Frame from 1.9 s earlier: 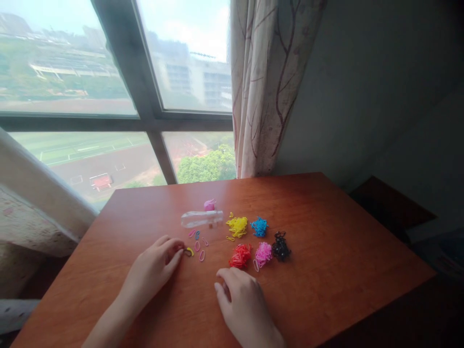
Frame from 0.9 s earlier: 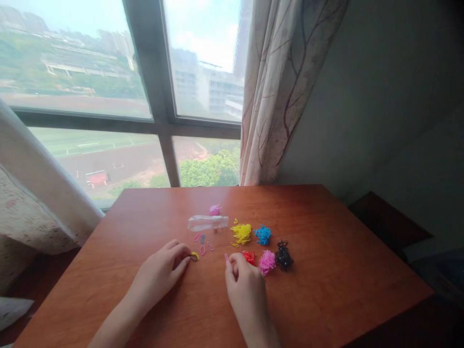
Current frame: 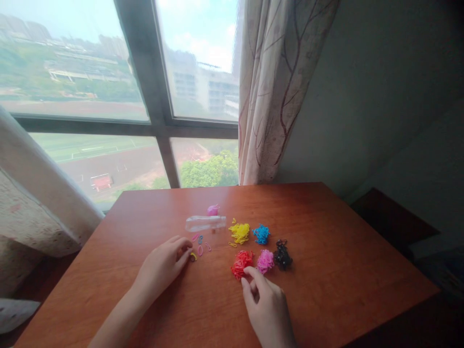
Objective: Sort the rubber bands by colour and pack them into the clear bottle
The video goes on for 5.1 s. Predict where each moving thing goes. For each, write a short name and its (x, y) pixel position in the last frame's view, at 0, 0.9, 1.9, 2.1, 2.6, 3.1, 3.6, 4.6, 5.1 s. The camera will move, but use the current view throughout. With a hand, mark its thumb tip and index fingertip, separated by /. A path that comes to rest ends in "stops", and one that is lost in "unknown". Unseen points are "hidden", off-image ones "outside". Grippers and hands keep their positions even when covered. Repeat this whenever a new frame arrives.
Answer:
red rubber band: (200, 250) (249, 253) hidden hidden hidden hidden hidden hidden hidden
pink rubber band: (210, 249) (210, 249) (210, 249) (210, 249) (210, 246) (238, 250) hidden hidden hidden
pink rubber band: (194, 238) (194, 238) (194, 238) (195, 239) (193, 243) (194, 242) (193, 242) (263, 258) hidden
left hand: (190, 251)/(192, 254) (249, 254)/(251, 259) (190, 241)/(190, 243) (192, 240)/(192, 243) (188, 245)/(187, 250) (187, 246)/(188, 251) (188, 245)/(189, 250) (258, 271)/(260, 274) (214, 250)/(214, 256)
right hand: (247, 277)/(242, 274) (243, 300)/(234, 299) (232, 296)/(224, 296) (223, 281)/(217, 278) (215, 249)/(214, 251) (235, 252)/(232, 257) (277, 265)/(273, 270) (262, 296)/(252, 300) (257, 298)/(250, 305)

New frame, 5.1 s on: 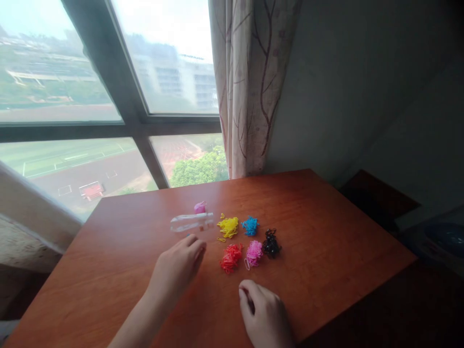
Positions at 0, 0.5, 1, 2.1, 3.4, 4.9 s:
yellow rubber band: (179, 257) (179, 257) (179, 257) hidden (231, 229) hidden
black rubber band: (177, 260) (177, 260) (177, 260) hidden (177, 265) (266, 236)
left hand: (201, 249)/(201, 254) (187, 241)/(186, 247) (236, 230)/(237, 234) (214, 231)/(216, 234) (169, 262)/(173, 267) (262, 239)/(264, 242)
right hand: (246, 290)/(240, 297) (235, 294)/(229, 303) (236, 296)/(229, 305) (236, 296)/(230, 304) (234, 231)/(233, 235) (227, 297)/(222, 306)

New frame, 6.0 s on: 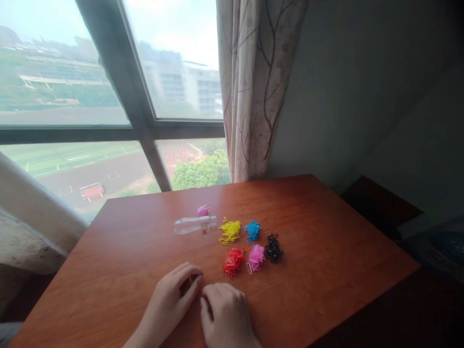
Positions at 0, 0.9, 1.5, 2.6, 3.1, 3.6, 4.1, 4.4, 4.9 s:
clear bottle: (195, 225) (195, 225) (195, 225) (186, 252) (186, 254) (187, 255) (192, 255) (201, 259) (208, 267)
bunch of red rubber bands: (233, 261) (233, 261) (233, 261) (233, 261) (233, 261) (234, 259) (235, 258) (236, 256) (241, 248)
left hand: (199, 277)/(203, 281) (200, 280)/(204, 287) (192, 253)/(195, 246) (180, 260)/(186, 247) (179, 261)/(187, 248) (181, 262)/(188, 248) (187, 262)/(193, 250) (196, 269)/(203, 256) (206, 275)/(214, 260)
right hand: (211, 301)/(207, 307) (251, 287)/(245, 272) (241, 296)/(230, 289) (222, 258)/(227, 244) (219, 272)/(230, 250) (231, 263)/(227, 257) (224, 260)/(223, 263) (231, 236)/(231, 249) (238, 229)/(241, 243)

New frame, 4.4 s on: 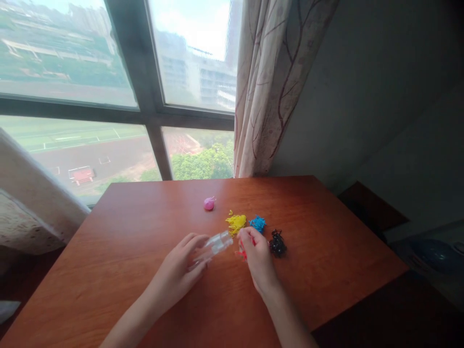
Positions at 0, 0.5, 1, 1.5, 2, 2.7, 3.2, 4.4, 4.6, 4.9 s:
clear bottle: (210, 248) (218, 256) (221, 263) (221, 263) (222, 259) stops
bunch of red rubber bands: (242, 248) (248, 241) (244, 240) (247, 238) (249, 239) (242, 240) (237, 245) (242, 244) (241, 245) (234, 251)
left hand: (205, 258)/(212, 246) (216, 264)/(223, 250) (221, 270)/(229, 252) (225, 269)/(230, 255) (225, 267)/(229, 252) (225, 266)/(228, 253) (225, 265)/(228, 250) (228, 268)/(231, 253) (228, 265)/(231, 253) (228, 264)/(230, 249)
right hand: (241, 228)/(240, 241) (249, 222)/(250, 236) (245, 222)/(246, 232) (256, 219)/(250, 233) (260, 219)/(250, 224) (248, 222)/(244, 220) (240, 234)/(245, 231) (252, 223)/(249, 215) (252, 231)/(249, 221) (238, 236)/(244, 231)

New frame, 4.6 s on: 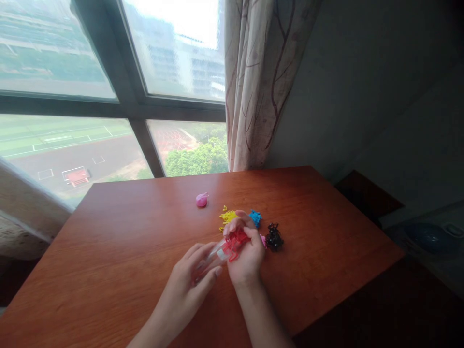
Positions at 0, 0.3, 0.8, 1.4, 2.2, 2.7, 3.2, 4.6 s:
clear bottle: (212, 261) (211, 260) (211, 258) (207, 256) (211, 256) (195, 245) (194, 245) (204, 251)
bunch of red rubber bands: (235, 243) (227, 249) (229, 246) (223, 244) (221, 246) (193, 251) (188, 255) (194, 259)
left hand: (219, 265)/(223, 252) (219, 264)/(223, 247) (217, 265)/(222, 246) (215, 263)/(218, 240) (217, 267)/(219, 243) (203, 255)/(201, 233) (203, 253)/(202, 234) (207, 261)/(208, 240)
right hand: (245, 228)/(242, 218) (230, 234)/(236, 228) (256, 210)/(239, 215) (251, 215)/(245, 212) (256, 209)/(226, 201) (223, 286)/(206, 267) (225, 275)/(213, 280) (271, 241)/(264, 234)

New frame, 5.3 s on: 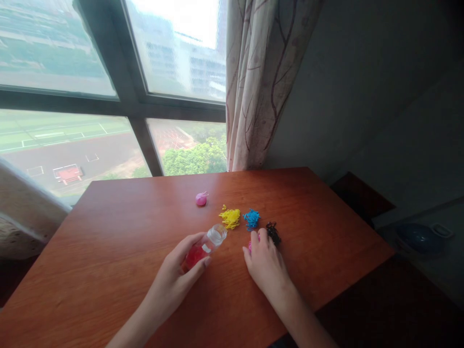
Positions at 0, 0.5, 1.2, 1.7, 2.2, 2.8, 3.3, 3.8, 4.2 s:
clear bottle: (204, 247) (205, 248) (211, 255) (216, 258) (216, 258) (218, 257) (220, 262) stops
bunch of red rubber bands: (194, 256) (196, 258) (202, 263) (206, 267) (206, 268) (206, 268) (209, 272) stops
bunch of pink rubber bands: (250, 247) (251, 245) (253, 241) (243, 237) (246, 233) (243, 235) (251, 232) (247, 233) (251, 234)
left hand: (208, 257)/(209, 237) (208, 257)/(209, 237) (214, 264)/(217, 246) (218, 267)/(223, 246) (216, 267)/(220, 246) (217, 268)/(222, 247) (221, 271)/(225, 250) (223, 270)/(228, 250) (225, 271)/(228, 253)
right hand: (248, 248)/(250, 241) (249, 243)/(248, 247) (254, 221)/(248, 235) (245, 219)/(240, 233) (234, 224)/(233, 237) (245, 214)/(243, 232) (256, 209)/(253, 227) (250, 213)/(244, 215) (267, 213)/(250, 232)

